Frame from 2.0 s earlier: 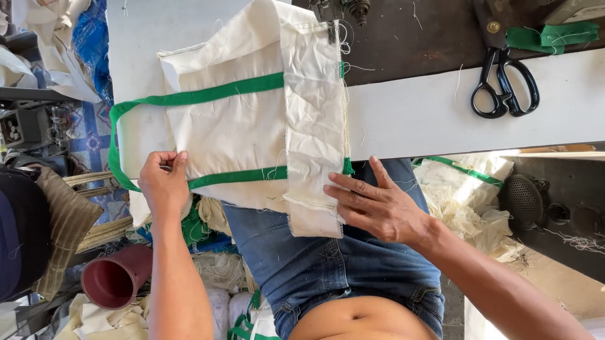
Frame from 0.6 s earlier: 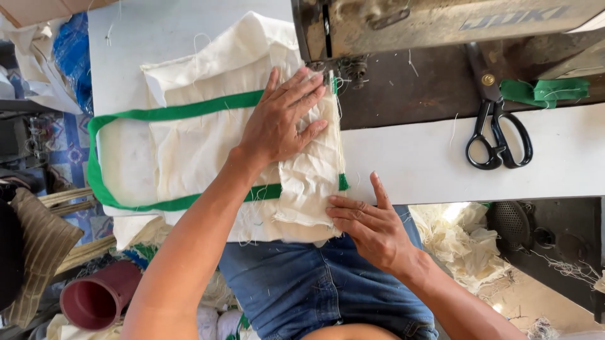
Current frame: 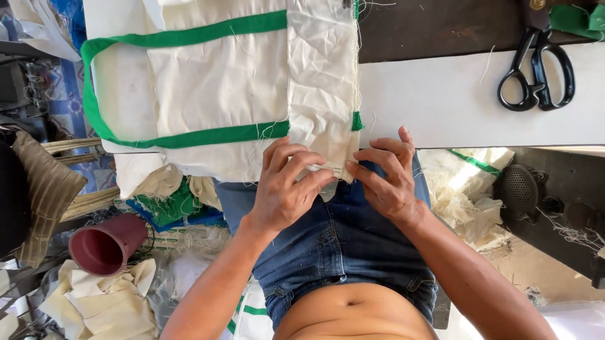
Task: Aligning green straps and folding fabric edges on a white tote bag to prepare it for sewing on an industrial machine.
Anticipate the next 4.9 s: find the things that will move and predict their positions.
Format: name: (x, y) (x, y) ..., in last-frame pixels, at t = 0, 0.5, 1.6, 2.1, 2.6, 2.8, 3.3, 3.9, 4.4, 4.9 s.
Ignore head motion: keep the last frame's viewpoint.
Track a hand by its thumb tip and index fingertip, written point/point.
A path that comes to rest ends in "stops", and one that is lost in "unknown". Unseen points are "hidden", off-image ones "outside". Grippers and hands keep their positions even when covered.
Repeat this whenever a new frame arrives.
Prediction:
left hand: (336, 175)/(330, 171) (340, 175)/(322, 183) (313, 100)/(294, 108) (308, 101)/(287, 108) (341, 63)/(343, 24) (338, 61)/(341, 24) (344, 168)/(335, 163) (340, 174)/(337, 167) (342, 186)/(342, 182) (338, 96)/(339, 84)
right hand: (357, 169)/(345, 164) (352, 166)/(346, 167) (357, 183)/(356, 183) (354, 184)/(349, 181) (368, 164)/(371, 174) (362, 161)/(362, 166) (341, 159)/(345, 157) (346, 164)/(345, 167) (359, 179)/(352, 180) (356, 169)/(357, 177)

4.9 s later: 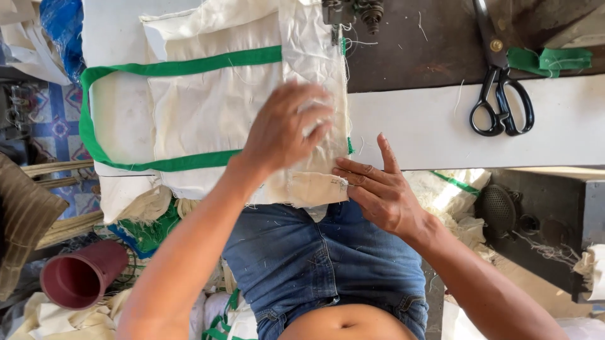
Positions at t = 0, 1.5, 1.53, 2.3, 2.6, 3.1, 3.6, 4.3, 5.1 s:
white tote bag with green straps: (241, 106) (238, 60) (238, 59) (239, 38) (238, 35) (242, 22) (234, 13) (241, 7) outside
left hand: (330, 122)/(330, 111) (330, 62)/(327, 30) (331, 65)/(328, 31) (326, 58)/(330, 30) (327, 50)/(320, 26) (332, 52)/(329, 30) (328, 35)/(320, 19) (342, 107)/(328, 88) (328, 90)/(316, 97)
right hand: (349, 189)/(350, 196) (339, 133)/(354, 147) (339, 133)/(353, 148) (342, 115)/(348, 126) (346, 104)/(350, 117) (353, 89)/(362, 108) (338, 83)/(334, 86) (340, 79)/(347, 87) (352, 101)/(353, 83)

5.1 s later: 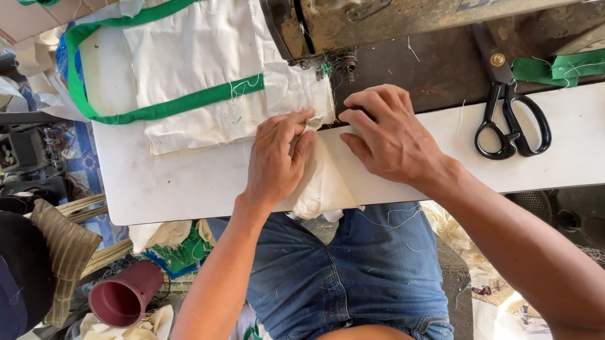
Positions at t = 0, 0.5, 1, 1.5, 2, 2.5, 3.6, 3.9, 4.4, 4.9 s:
white tote bag with green straps: (222, 52) (219, 54) (222, 56) (221, 56) (221, 58) (216, 60) (212, 63) (209, 62) (213, 59) (211, 55)
left hand: (315, 134)/(305, 140) (306, 129)/(302, 136) (306, 129)/(301, 139) (302, 129)/(300, 138) (298, 130)/(294, 136) (298, 128)/(293, 137) (294, 127)/(292, 134) (311, 138)/(306, 141) (323, 142)/(317, 144) (311, 138)/(320, 113)
right hand: (343, 137)/(342, 118) (335, 140)/(331, 119) (327, 146)/(328, 119) (329, 145)/(338, 114) (327, 134)/(341, 115) (327, 128)/(329, 113) (326, 165)/(330, 124) (325, 166)/(327, 124) (331, 161)/(339, 133) (326, 164)/(339, 132)

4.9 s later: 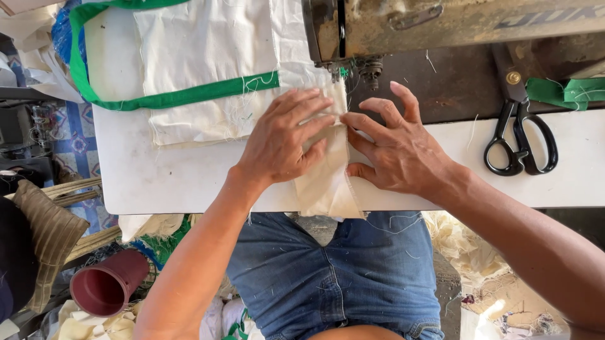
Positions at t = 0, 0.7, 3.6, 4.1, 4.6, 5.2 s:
white tote bag with green straps: (232, 47) (229, 32) (231, 4) (232, 13) (280, 186) (278, 190)
left hand: (325, 139)/(335, 115) (317, 130)/(332, 99) (323, 98)/(334, 73) (223, 72)/(206, 38) (357, 228)/(328, 212) (324, 83)/(323, 81)
right hand: (339, 167)/(353, 136) (340, 151)/(342, 110) (593, 68)/(597, 55) (374, 254)/(377, 207) (583, 46)/(537, 52) (579, 114)/(536, 67)

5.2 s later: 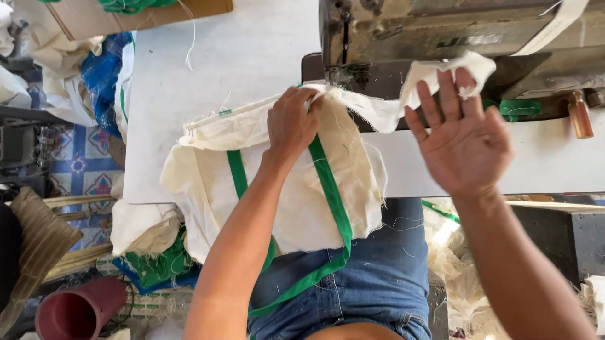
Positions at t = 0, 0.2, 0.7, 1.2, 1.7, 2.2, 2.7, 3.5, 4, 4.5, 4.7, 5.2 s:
white tote bag with green straps: (279, 175) (278, 173) (271, 170) (272, 169) (274, 171) (273, 171) (265, 170) (262, 169) (258, 167) (257, 173) (258, 172) (262, 173)
left hand: (318, 98)/(316, 98) (321, 87)/(311, 92) (292, 140)/(271, 112) (298, 131)/(287, 108) (286, 92)/(300, 85) (314, 90)/(307, 99) (302, 89)/(301, 91) (312, 101)/(296, 105) (319, 190)/(298, 154) (315, 236)/(305, 215) (314, 236)/(305, 219) (319, 238)/(309, 226)
right hand: (480, 103)/(451, 75) (355, 146)/(361, 134) (411, 238)/(419, 198) (369, 127)/(368, 100) (322, 183)/(312, 179) (353, 152)/(366, 145) (332, 123)/(347, 125) (330, 181)/(337, 189) (337, 233)/(345, 242) (343, 242)/(344, 245) (389, 244)/(383, 249) (374, 221)/(388, 214)

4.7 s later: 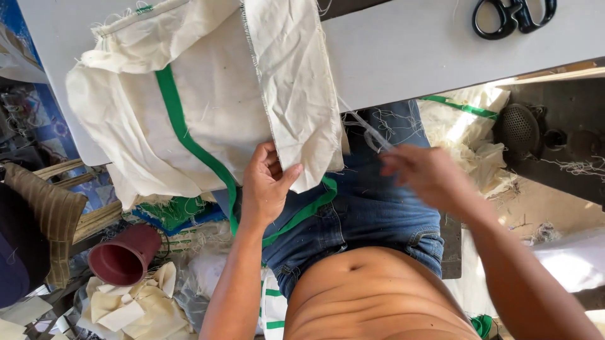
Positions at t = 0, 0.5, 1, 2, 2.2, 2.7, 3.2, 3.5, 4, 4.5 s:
white tote bag with green straps: (216, 99) (220, 101) (215, 102) (216, 108) (214, 106) (219, 107) (227, 111) (217, 112) (232, 114) (233, 117)
left hand: (301, 166)/(289, 148) (307, 167)/(294, 156) (311, 169)/(302, 154) (328, 183)/(319, 176) (328, 183)/(319, 177) (233, 192)/(224, 196) (182, 184)/(177, 181) (179, 189)/(164, 184) (175, 200)/(165, 189) (162, 204)/(155, 192)
right hand: (393, 160)/(386, 166) (372, 135)/(390, 123) (327, 174)/(331, 169) (347, 162)/(359, 149) (336, 179)/(345, 180) (336, 161)/(344, 150) (332, 159)/(345, 161) (327, 157)/(336, 153) (334, 156)/(355, 163) (334, 161)/(355, 170)

